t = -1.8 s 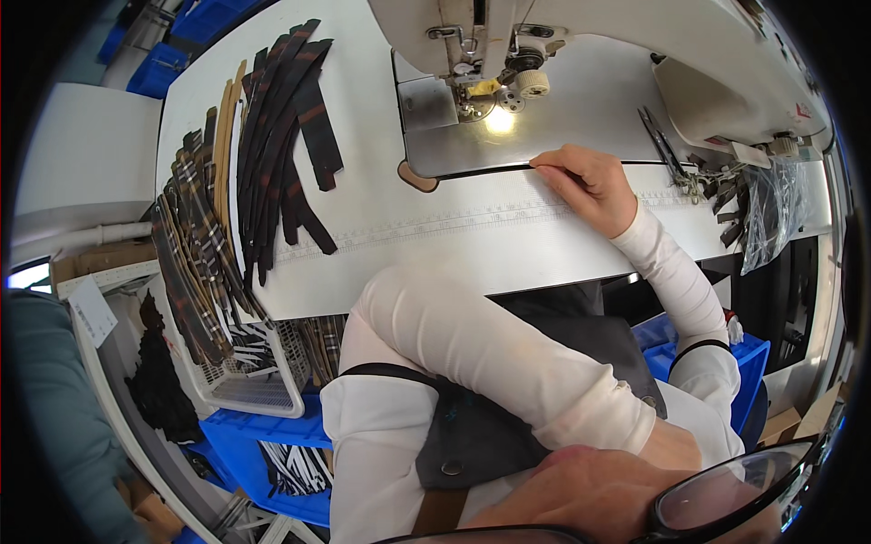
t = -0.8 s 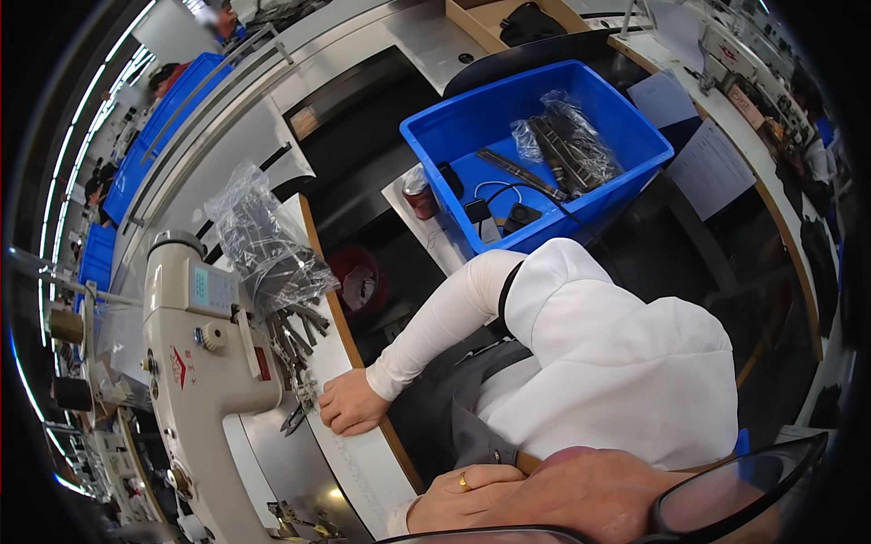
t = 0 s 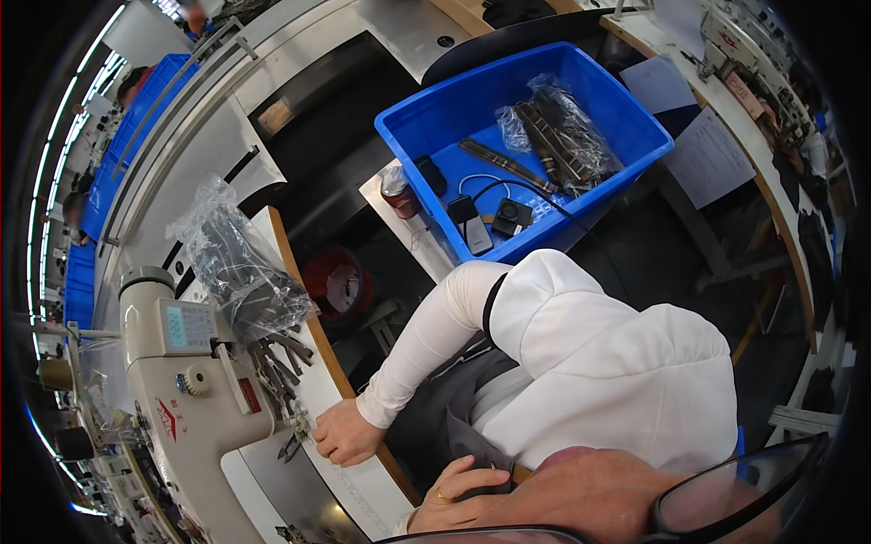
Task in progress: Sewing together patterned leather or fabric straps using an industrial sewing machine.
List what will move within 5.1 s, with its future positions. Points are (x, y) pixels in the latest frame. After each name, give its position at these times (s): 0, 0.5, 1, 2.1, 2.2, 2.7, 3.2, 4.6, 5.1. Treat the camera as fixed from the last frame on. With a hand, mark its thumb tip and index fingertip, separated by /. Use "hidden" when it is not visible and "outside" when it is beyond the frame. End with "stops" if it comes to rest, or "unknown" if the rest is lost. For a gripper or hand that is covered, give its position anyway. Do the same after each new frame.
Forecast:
left hand: (552, 525)/(588, 498) (527, 532)/(561, 506) (524, 519)/(557, 491) (316, 540)/(306, 514) (316, 541)/(303, 515) stops
right hand: (346, 463)/(345, 451) (346, 465)/(350, 452) (345, 464)/(348, 451) (293, 503)/(285, 500) (293, 507)/(287, 505) (295, 504)/(286, 506) (298, 504)/(286, 504) stops

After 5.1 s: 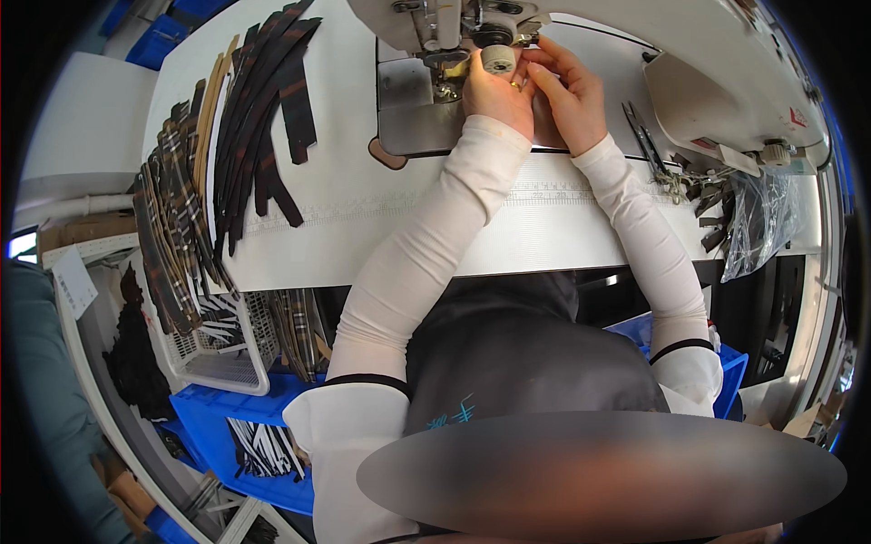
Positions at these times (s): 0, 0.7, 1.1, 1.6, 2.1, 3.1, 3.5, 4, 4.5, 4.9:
left hand: (464, 43)/(501, 38) (469, 44)/(500, 35) (461, 44)/(502, 39) (468, 44)/(501, 41) (479, 51)/(500, 40) stops
right hand: (532, 66)/(531, 36) (535, 65)/(534, 37) (538, 63)/(535, 37) (532, 28)/(524, 18) (535, 24)/(529, 9) (537, 27)/(533, 18) (539, 26)/(537, 16) (538, 25)/(531, 16) (534, 24)/(527, 12) (526, 27)/(520, 15)

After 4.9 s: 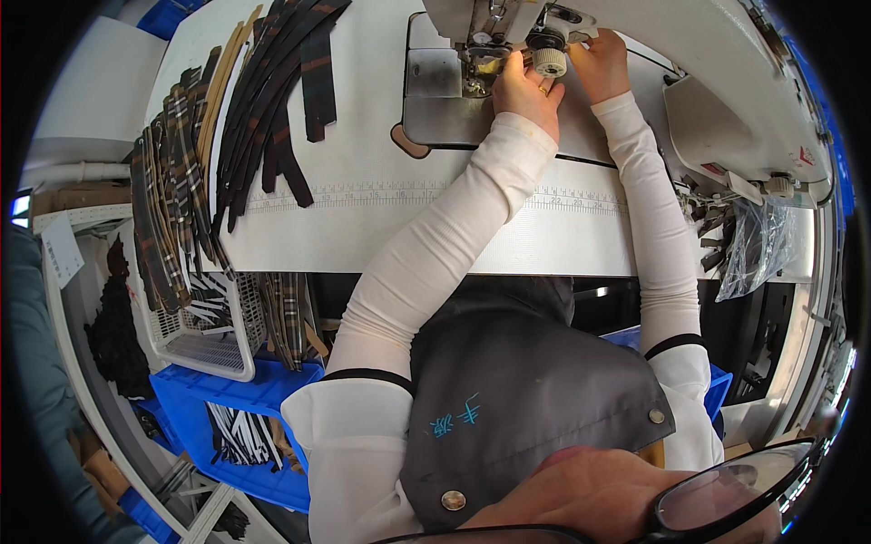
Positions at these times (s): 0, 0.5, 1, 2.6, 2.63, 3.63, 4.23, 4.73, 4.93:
tan fabric strip: hidden hidden hidden hidden hidden (237, 45) (179, 105) (448, 214) (457, 216)
swing-away sewing guide with yellow tape: (487, 65) (498, 64) (498, 63) (507, 67) stops
left hand: (511, 51)/(533, 40) (530, 51)/(554, 52) (523, 48)/(544, 44) (463, 214)/(448, 202) (417, 210)/(400, 203) (236, 55)/(243, 56) outside (456, 175)/(436, 162) (415, 148)/(404, 109)
right hand: (564, 36)/(559, 24) (599, 71)/(598, 48) (593, 73)/(590, 55) (563, 101)/(582, 135) (556, 109)/(578, 140) (383, 142)/(408, 157) (398, 114)/(391, 109) (485, 112)/(460, 104) (460, 135)/(445, 130)

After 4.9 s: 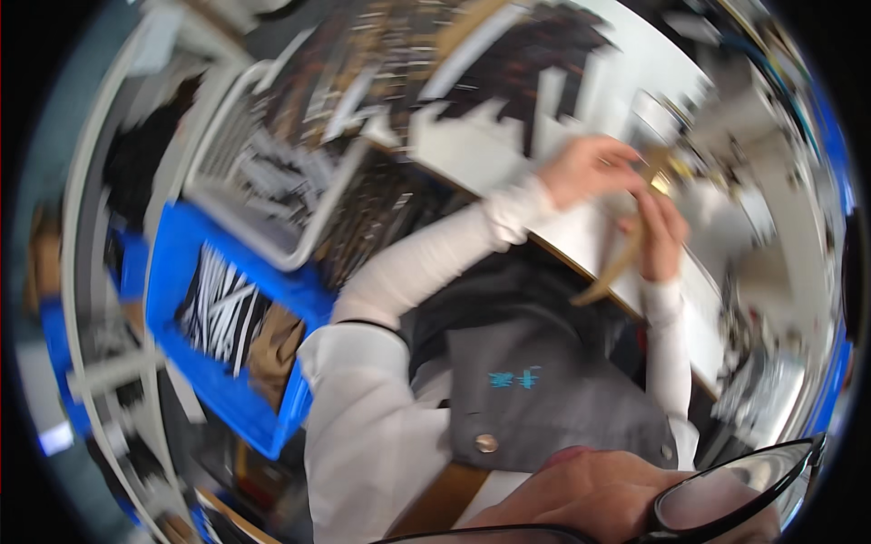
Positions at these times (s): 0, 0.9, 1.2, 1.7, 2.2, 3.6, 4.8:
tan fabric strip: (631, 242) (596, 230) (590, 221) (639, 222) stops
dark metal-toothed zipper: hidden hidden (722, 376) (722, 307) (703, 299) (691, 304) (668, 264)
left hand: (632, 183)/(630, 153) (601, 202)/(632, 187) (621, 176)/(642, 161) (697, 291)/(709, 280) (700, 290)/(692, 293) (686, 321)/(696, 305) (657, 271)/(649, 266)
right hand: (646, 194)/(632, 184) (677, 365)/(681, 355) (734, 380)/(738, 370) (730, 322)/(734, 309) (720, 322)/(725, 310) (765, 369)/(780, 354) (674, 260)/(687, 230)

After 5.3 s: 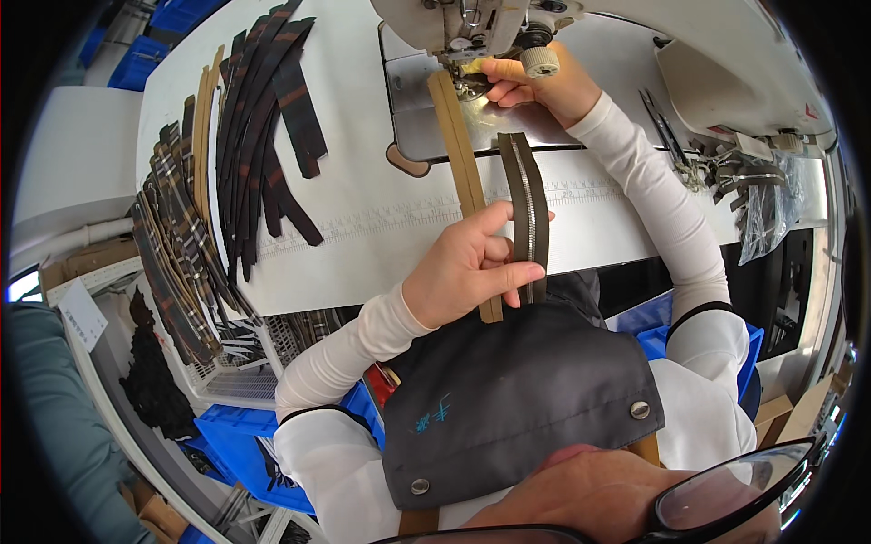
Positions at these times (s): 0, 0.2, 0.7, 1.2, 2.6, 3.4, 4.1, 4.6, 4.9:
dark metal-toothed zipper: (528, 218) (525, 219) (526, 212) (547, 193) (539, 186) (491, 183) stops
left hand: (534, 271)/(540, 220) (530, 273)/(537, 221) (510, 248)/(522, 200) (464, 147)/(450, 96) (466, 139)/(453, 98) (441, 125)/(443, 101) (443, 123)/(449, 95) stops
right hand: (490, 65)/(481, 70) (493, 60)/(481, 61) (529, 171)/(502, 143) (551, 141)/(526, 115) (547, 133)/(537, 120) (493, 112)/(477, 100) (487, 112)/(474, 99) stops

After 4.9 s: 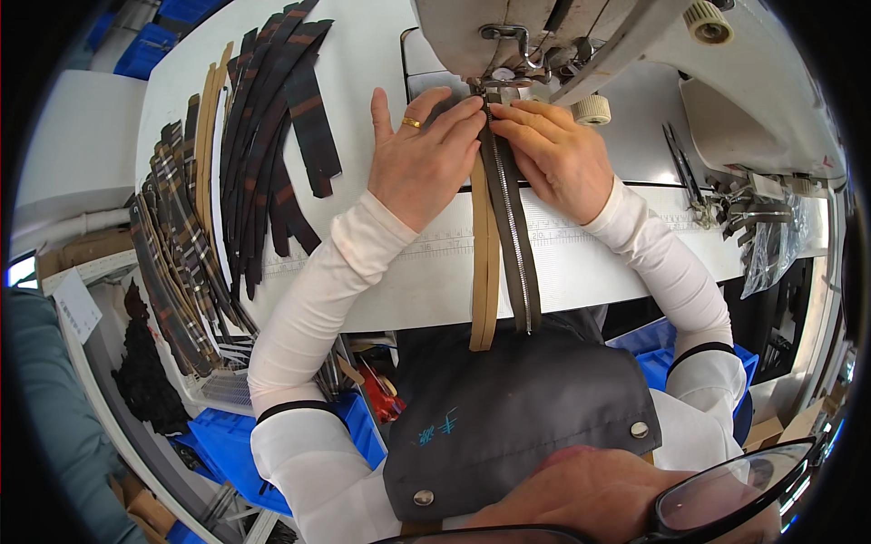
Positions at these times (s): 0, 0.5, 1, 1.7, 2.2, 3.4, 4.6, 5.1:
tan fabric strip: (483, 224) (495, 222) (483, 239) (483, 239) (483, 239) (496, 250) (499, 250) (497, 260)
brown plaid fabric strip: hidden hidden hidden (177, 182) (362, 252) (476, 229) stops
left hand: (468, 147)/(476, 119) (477, 136)/(479, 114) (176, 175)/(168, 180) (178, 154)/(168, 161) (345, 254)/(348, 238) (459, 145)/(479, 119) (454, 139)/(474, 120) (460, 147)/(479, 122)

